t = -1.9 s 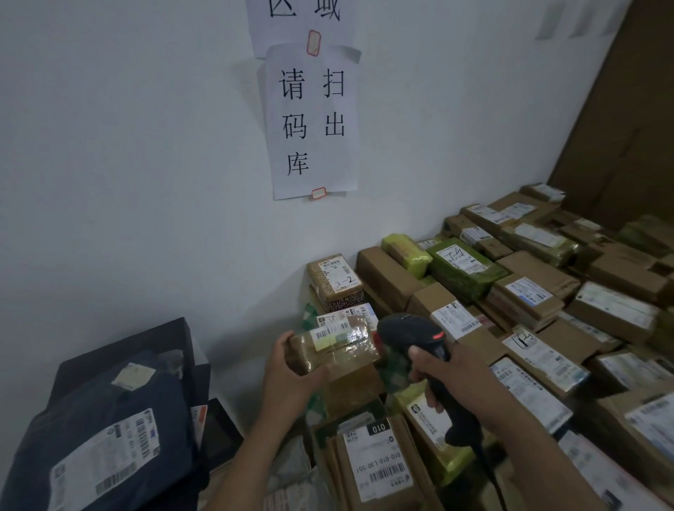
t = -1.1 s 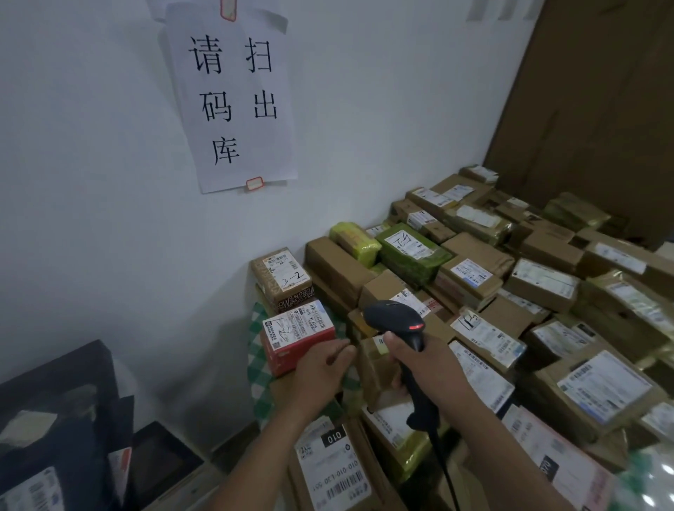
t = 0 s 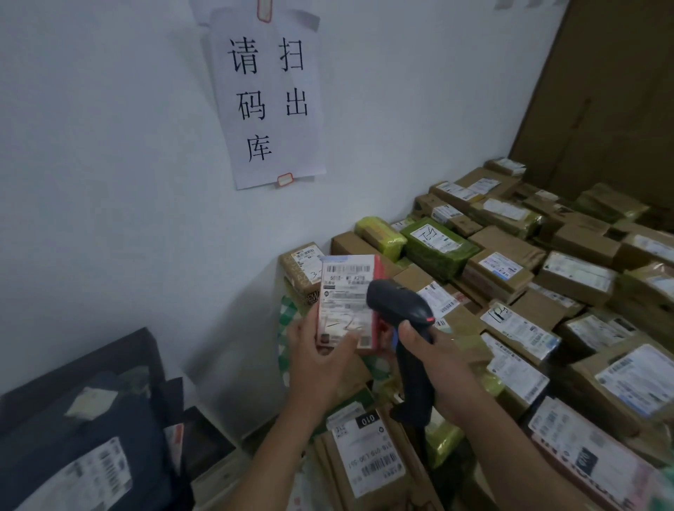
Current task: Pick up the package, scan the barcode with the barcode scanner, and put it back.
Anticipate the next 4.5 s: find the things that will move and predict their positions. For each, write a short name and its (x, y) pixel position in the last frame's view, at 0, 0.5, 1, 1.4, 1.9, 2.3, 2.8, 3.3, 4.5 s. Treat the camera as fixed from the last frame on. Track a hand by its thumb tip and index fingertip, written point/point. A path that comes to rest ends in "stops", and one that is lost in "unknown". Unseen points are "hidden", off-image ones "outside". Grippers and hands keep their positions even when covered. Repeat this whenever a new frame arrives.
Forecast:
black barcode scanner: (405, 310) (395, 319) (383, 342) (384, 339) (485, 307) (515, 301) (416, 343) (374, 373) (357, 362)
red box with white label: (350, 302) (315, 328) (265, 340) (274, 343) (377, 317) (445, 321) (451, 316) stops
small box wrapped in yellowish tape: (353, 379) (353, 379) (353, 379) (353, 379) (353, 379) (353, 379) (353, 379) (332, 377) (289, 375)
left hand: (360, 327)/(329, 296) (328, 370)/(292, 323) (289, 376)/(234, 344) (300, 379)/(244, 343) (357, 335)/(347, 314) (419, 305)/(419, 308) (338, 348)/(331, 338) (323, 402)/(311, 368) (260, 377)/(241, 350)
right hand: (398, 323)/(390, 329) (381, 330)/(380, 345) (376, 352)/(379, 382) (376, 349)/(381, 381) (471, 311)/(464, 339) (497, 315)/(499, 335) (403, 366)/(410, 376) (363, 391)/(380, 414) (348, 385)/(348, 381)

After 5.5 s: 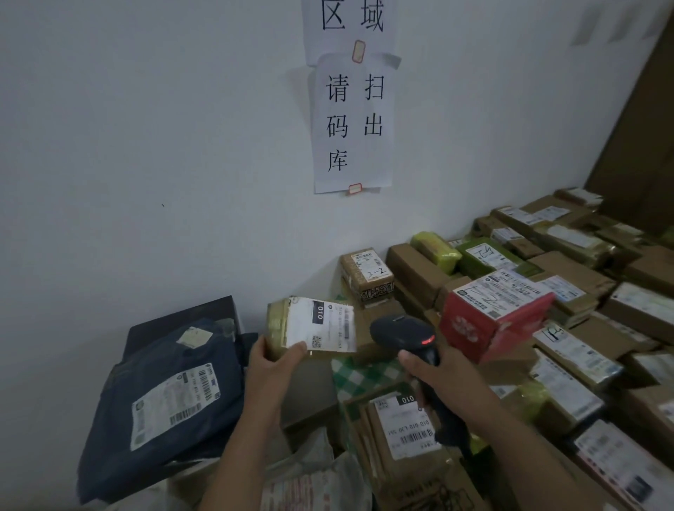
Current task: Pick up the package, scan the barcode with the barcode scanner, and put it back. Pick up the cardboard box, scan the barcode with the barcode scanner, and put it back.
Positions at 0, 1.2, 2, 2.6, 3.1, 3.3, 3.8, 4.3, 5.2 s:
black barcode scanner: (410, 338) (411, 359) (405, 319) (419, 328) (411, 327) (410, 329) (412, 326) (407, 314) (401, 332)
small box wrapped in yellowish tape: (312, 327) (315, 326) (345, 347) (370, 364) (375, 373) stops
plain brown cardboard box with white label: (374, 325) (374, 325) (374, 325) (374, 325) (375, 321) (379, 324) (373, 302) (349, 311) (320, 327)
left hand: (307, 341)/(279, 327) (310, 319)/(279, 305) (327, 341)/(317, 330) (368, 384)/(349, 341) (364, 343)/(345, 317) (368, 353)/(349, 308) (369, 330)/(343, 289) (315, 308)/(317, 312) (300, 329)/(275, 316)
right hand: (399, 356)/(407, 370) (405, 376)/(415, 382) (394, 327)/(392, 335) (409, 341)/(417, 352) (399, 340)/(411, 346) (397, 342)/(409, 347) (399, 338)/(407, 348) (398, 332)/(402, 319) (394, 353)/(399, 361)

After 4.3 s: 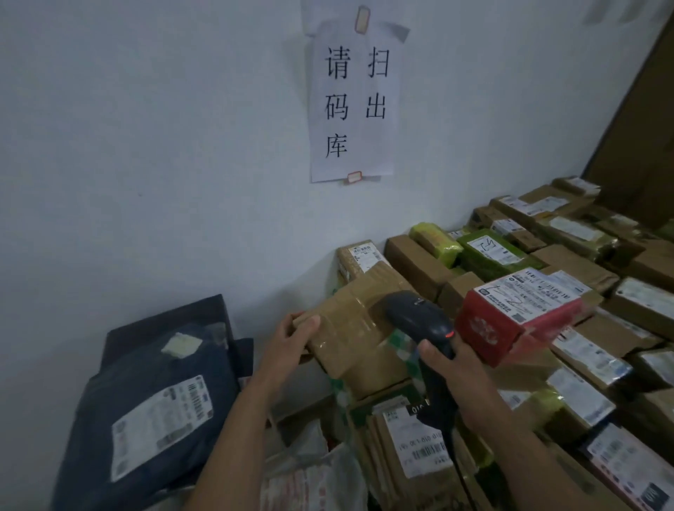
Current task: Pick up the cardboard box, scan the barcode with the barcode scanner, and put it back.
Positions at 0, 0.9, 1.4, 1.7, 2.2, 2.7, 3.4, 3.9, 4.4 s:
black barcode scanner: (423, 323) (418, 345) (421, 395) (422, 407) (427, 383) (455, 330) (448, 330) (445, 332) (453, 339)
plain brown cardboard box with white label: (356, 318) (325, 337) (310, 373) (312, 381) (316, 364) (364, 306) (361, 325) (382, 309) (382, 325)
left hand: (318, 314)/(319, 318) (302, 339)/(272, 323) (313, 346)/(270, 331) (312, 352)/(267, 334) (310, 345)/(266, 326) (370, 339)/(338, 284) (375, 324)/(346, 311) (374, 342)/(371, 300) (366, 347)/(370, 328)
right hand: (414, 344)/(417, 329) (411, 369)/(417, 378) (417, 422)/(425, 416) (417, 435)/(423, 416) (422, 410)/(432, 411) (444, 348)/(453, 367) (435, 345)/(442, 349) (433, 348)/(441, 344) (437, 356)/(448, 351)

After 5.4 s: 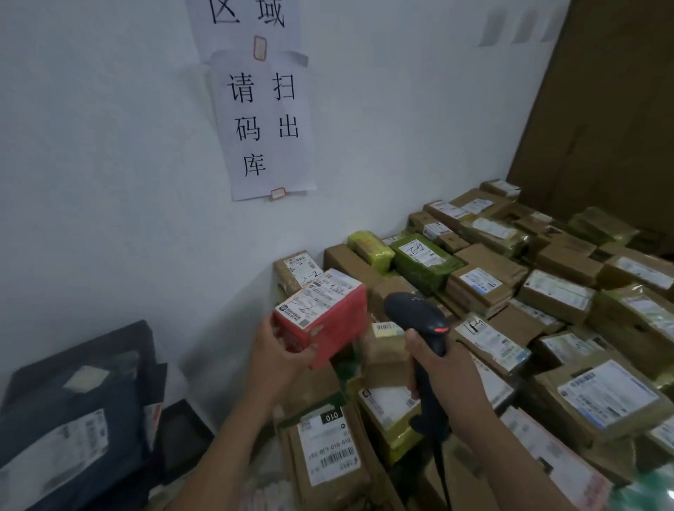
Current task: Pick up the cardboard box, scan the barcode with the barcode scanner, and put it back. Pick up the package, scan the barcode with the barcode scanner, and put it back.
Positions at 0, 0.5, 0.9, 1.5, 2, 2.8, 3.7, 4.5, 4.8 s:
black barcode scanner: (421, 319) (371, 324) (406, 313) (386, 299) (351, 276) (358, 281) (357, 268) (372, 277) (374, 276)
small taped box with narrow barcode sticker: (385, 353) (385, 353) (385, 353) (324, 290) (311, 320) (315, 326) stops
red box with white label: (321, 315) (313, 369) (322, 360) (316, 372) stops
patterned brown box marked 3-2: (299, 272) (299, 272) (299, 272) (299, 272) (299, 272) (301, 273) (297, 258) (289, 276) (297, 277)
left hand: (327, 352)/(287, 311) (310, 398)/(283, 348) (338, 367)/(320, 314) (325, 322)/(301, 281) (311, 308)/(301, 292) (310, 284)/(299, 280) (296, 279)/(283, 267) (292, 309)/(271, 283) (295, 314)/(281, 288)
right hand: (407, 330)/(411, 361) (360, 337)/(365, 363) (393, 327)/(398, 354) (374, 311)/(381, 334) (343, 279)/(347, 298) (351, 281)/(353, 303) (348, 275)/(354, 295) (361, 286)/(370, 319) (362, 284)/(374, 319)

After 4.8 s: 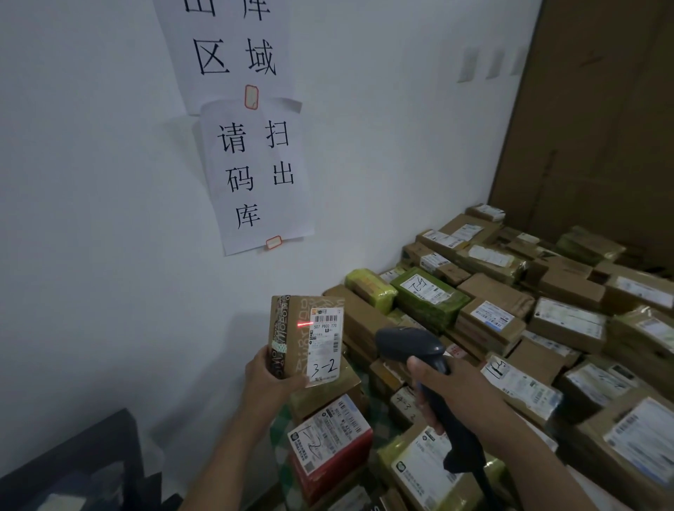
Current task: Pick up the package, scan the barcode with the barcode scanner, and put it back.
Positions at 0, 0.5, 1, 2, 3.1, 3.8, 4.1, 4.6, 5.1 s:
black barcode scanner: (414, 347) (429, 304) (392, 309) (346, 349) (371, 351) (363, 374) (361, 374) (376, 337) (362, 347)
patterned brown box marked 3-2: (307, 338) (366, 302) (372, 303) (370, 307) stops
flat brown box with yellowish label: (311, 343) (311, 343) (311, 343) (311, 337) (277, 324) (267, 329) (274, 325) (278, 318) (303, 344)
left hand: (312, 385)/(292, 353) (358, 307)/(347, 310) (353, 303)/(354, 312) (302, 347)/(292, 336) (253, 312)/(234, 301) (246, 307)/(226, 289) (250, 305)/(227, 292) (247, 313)/(250, 333) (288, 355)/(292, 363)
right hand: (406, 362)/(418, 398) (419, 311)/(421, 338) (383, 316)/(389, 334) (339, 358)/(350, 367) (363, 366)/(378, 374) (354, 395)/(368, 392) (353, 395)/(367, 395) (366, 349)/(380, 373) (356, 356)/(368, 375)

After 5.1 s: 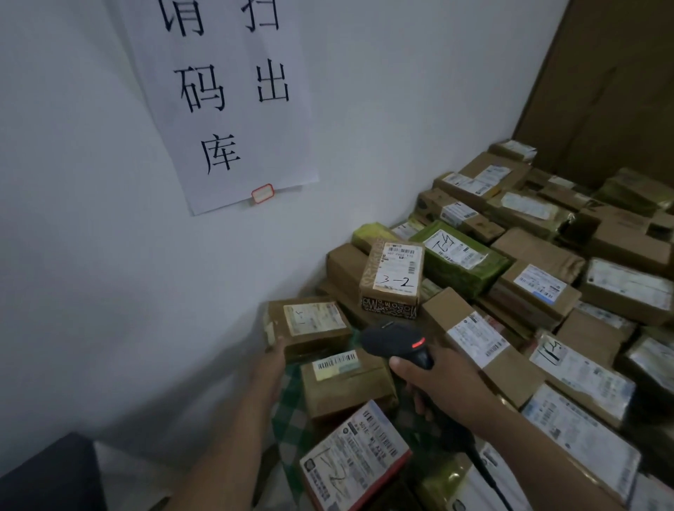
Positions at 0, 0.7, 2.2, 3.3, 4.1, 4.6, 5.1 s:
black barcode scanner: (399, 345) (462, 319) (531, 372) outside outside outside outside
patterned brown box marked 3-2: (393, 277) (394, 272) (325, 321) outside hidden hidden hidden
flat brown box with yellowish label: (309, 326) (296, 342) (296, 342) hidden hidden hidden hidden
left hand: (289, 337)/(294, 346) (412, 296)/(352, 266) (363, 344)/(341, 325) outside outside outside outside
right hand: (393, 360)/(408, 382) (451, 328)/(458, 356) (514, 393)/(536, 433) outside outside outside outside

